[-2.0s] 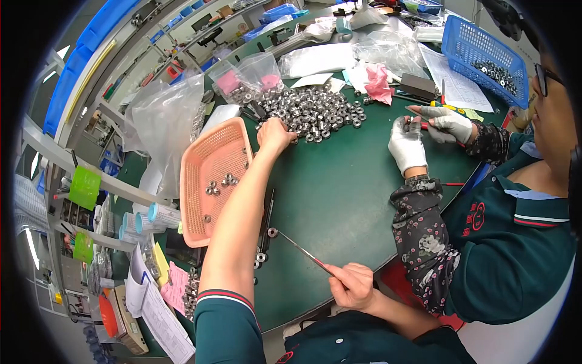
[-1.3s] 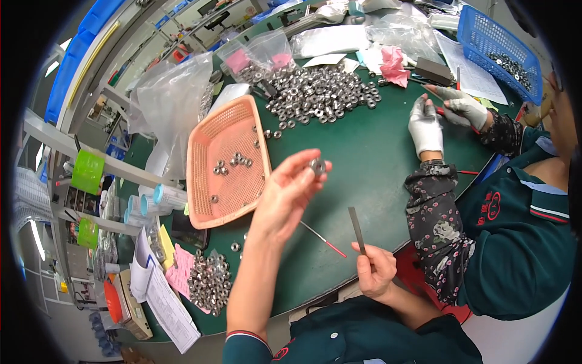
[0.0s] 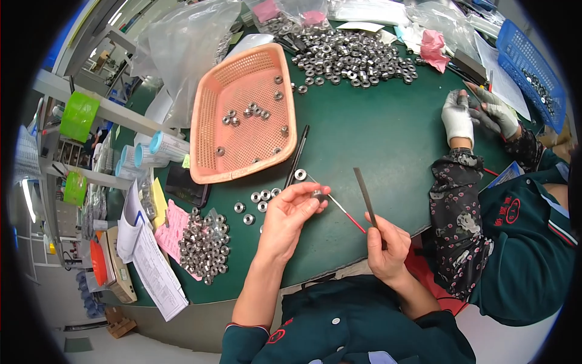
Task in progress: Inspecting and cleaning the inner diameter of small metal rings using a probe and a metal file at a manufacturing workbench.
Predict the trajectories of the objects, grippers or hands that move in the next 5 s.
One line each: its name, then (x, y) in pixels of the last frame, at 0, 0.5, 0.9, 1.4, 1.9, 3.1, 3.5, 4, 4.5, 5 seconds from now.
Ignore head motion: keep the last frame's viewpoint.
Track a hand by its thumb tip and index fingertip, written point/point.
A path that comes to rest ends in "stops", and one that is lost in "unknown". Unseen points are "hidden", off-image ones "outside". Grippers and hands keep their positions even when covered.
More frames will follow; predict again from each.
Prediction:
small steel ring: hidden hidden hidden hidden hidden (329, 188) (331, 190) (316, 191) (306, 189) (309, 192)
flat grey metal file: (366, 197) (360, 204) (365, 210) (365, 209) (360, 211) (376, 195) (371, 195) (344, 216) (360, 253) (367, 263)
thin red-handled probe: (337, 204) (337, 204) (337, 204) (337, 204) (337, 204) (337, 204) (337, 204) (337, 204) (353, 208) (355, 216)
left hand: (314, 201)/(316, 184) (221, 206)/(222, 201) (248, 142)/(245, 140) (337, 78)/(339, 74) (347, 81)/(346, 71) (332, 197)/(327, 180) (333, 198)/(329, 182) (317, 202)/(314, 179) (304, 196)/(306, 176) (304, 197)/(308, 182)
right hand: (370, 227)/(368, 214) (366, 230)/(366, 218) (369, 232)/(370, 219) (369, 232)/(371, 219) (369, 232)/(369, 220) (376, 228)/(375, 215) (376, 224)/(373, 211) (360, 232)/(367, 223) (383, 241)/(388, 237) (389, 242)/(390, 236)

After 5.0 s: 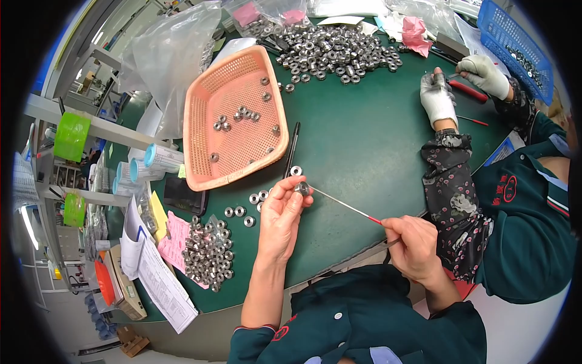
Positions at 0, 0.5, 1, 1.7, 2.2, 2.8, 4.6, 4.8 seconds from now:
small steel ring: (303, 189) (322, 210) (325, 217) (289, 193) (296, 195) (295, 197) (299, 187) (300, 191)
flat grey metal file: (368, 252) (368, 250) (380, 273) (393, 252) (375, 247) (380, 253) (387, 256) (382, 262)
thin red-handled probe: (350, 207) (359, 215) (365, 215) (348, 197) (346, 203) (351, 190) (353, 193) (349, 201)
left hand: (298, 195)/(300, 179) (317, 207)/(323, 205) (316, 219)/(327, 212) (278, 187)/(287, 193) (280, 187)/(296, 195) (280, 183)/(298, 206) (300, 194)/(299, 178) (304, 197)/(298, 182)
right hand: (388, 229)/(387, 223) (386, 221)/(384, 213) (380, 213)/(387, 210) (383, 216)/(384, 216) (374, 210)/(379, 210) (380, 208)/(383, 207) (385, 214)/(388, 213) (382, 216)/(385, 216)

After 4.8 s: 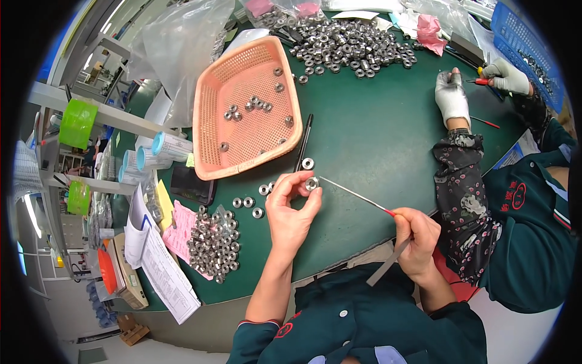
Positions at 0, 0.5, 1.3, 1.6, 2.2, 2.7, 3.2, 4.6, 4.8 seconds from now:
small steel ring: (312, 184) (312, 185) (320, 187) (311, 187) (318, 210) (302, 181) (311, 179) (313, 186) (310, 188)
flat grey metal file: (391, 259) (383, 256) (378, 254) (405, 254) (390, 234) (358, 220) (366, 212) (343, 193) (334, 200)
thin red-handled probe: (361, 197) (357, 202) (363, 204) (382, 188) (378, 184) (362, 186) (353, 192) stops
left hand: (316, 191)/(310, 175) (315, 192)/(310, 176) (321, 196)/(317, 178) (314, 197)/(309, 181) (324, 215)/(314, 203) (301, 190)/(301, 167) (304, 185)/(308, 166) (308, 194)/(307, 178) (312, 198)/(303, 181)
right hand: (393, 213)/(396, 213) (387, 216)/(391, 216) (385, 216)/(391, 216) (412, 207)/(414, 206) (400, 201)/(404, 201) (373, 206)/(382, 202) (377, 217)/(384, 206) (365, 223)/(357, 204) (362, 234)/(348, 209)

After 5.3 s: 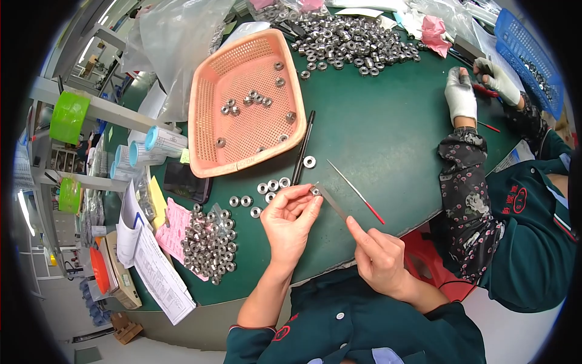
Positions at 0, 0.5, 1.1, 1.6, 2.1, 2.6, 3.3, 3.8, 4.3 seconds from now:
small steel ring: (316, 191) (321, 195) (326, 199) (331, 204) (346, 218) (346, 217) (340, 210) (334, 205) (324, 205)
flat grey metal file: (336, 207) (340, 201) (337, 190) (349, 177) (341, 186) (340, 187) (349, 182) (346, 186) (342, 205)
left hand: (319, 202)/(309, 188) (321, 206)/(313, 192) (327, 210)/(319, 196) (330, 214)/(325, 200) (340, 226)/(342, 208) (341, 227)/(343, 208) (333, 218)/(335, 199) (324, 208)/(332, 193) (310, 199)/(327, 204)
right hand: (361, 242)/(348, 218) (363, 241)/(352, 213) (361, 231)/(349, 205) (360, 216)/(357, 193) (351, 218)/(350, 222) (351, 220)/(351, 223) (356, 217)/(355, 217) (362, 220)/(361, 217) (366, 231)/(357, 214)

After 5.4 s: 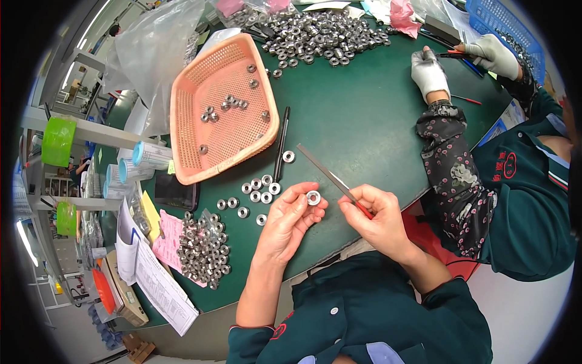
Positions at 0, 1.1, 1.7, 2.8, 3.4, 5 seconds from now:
small steel ring: (313, 197) (306, 194) (302, 190) (287, 196) (285, 194) (269, 187)
flat grey metal file: (327, 173) (347, 164) (342, 169) (352, 162) stops
left hand: (301, 196)/(314, 188) (296, 196)/(307, 182) (305, 200)/(302, 179) (264, 185)/(290, 186) (265, 184)/(294, 184) (254, 180)/(291, 178)
right hand: (341, 207)/(343, 207) (358, 198)/(359, 198) (355, 200)/(357, 199) (363, 194)/(363, 191) stops

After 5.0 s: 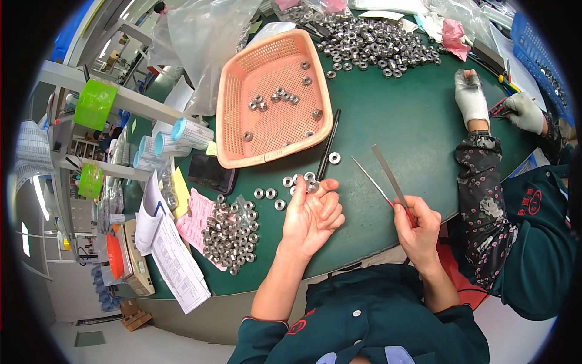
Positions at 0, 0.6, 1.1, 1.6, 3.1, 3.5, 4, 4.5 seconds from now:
small steel ring: (312, 187) (314, 196) (317, 195) (320, 196) (326, 194) (322, 198) (322, 201) (331, 210)
flat grey metal file: (389, 176) (387, 179) (349, 209) (358, 201) (355, 206) (355, 210) (383, 189) (322, 180)
left hand: (298, 177)/(335, 182) (303, 183)/(309, 213) (306, 191)/(318, 206) (310, 195)/(324, 202) (323, 197)/(330, 192) (307, 189)/(322, 211) (313, 184)/(310, 219) (318, 192)/(345, 208)
right hand: (395, 206)/(398, 204) (395, 208)/(397, 205) (379, 234)/(369, 216) (386, 226)/(377, 209) (390, 225)/(375, 212) (383, 231)/(372, 219) (396, 213)/(393, 195) (334, 211)/(339, 207)

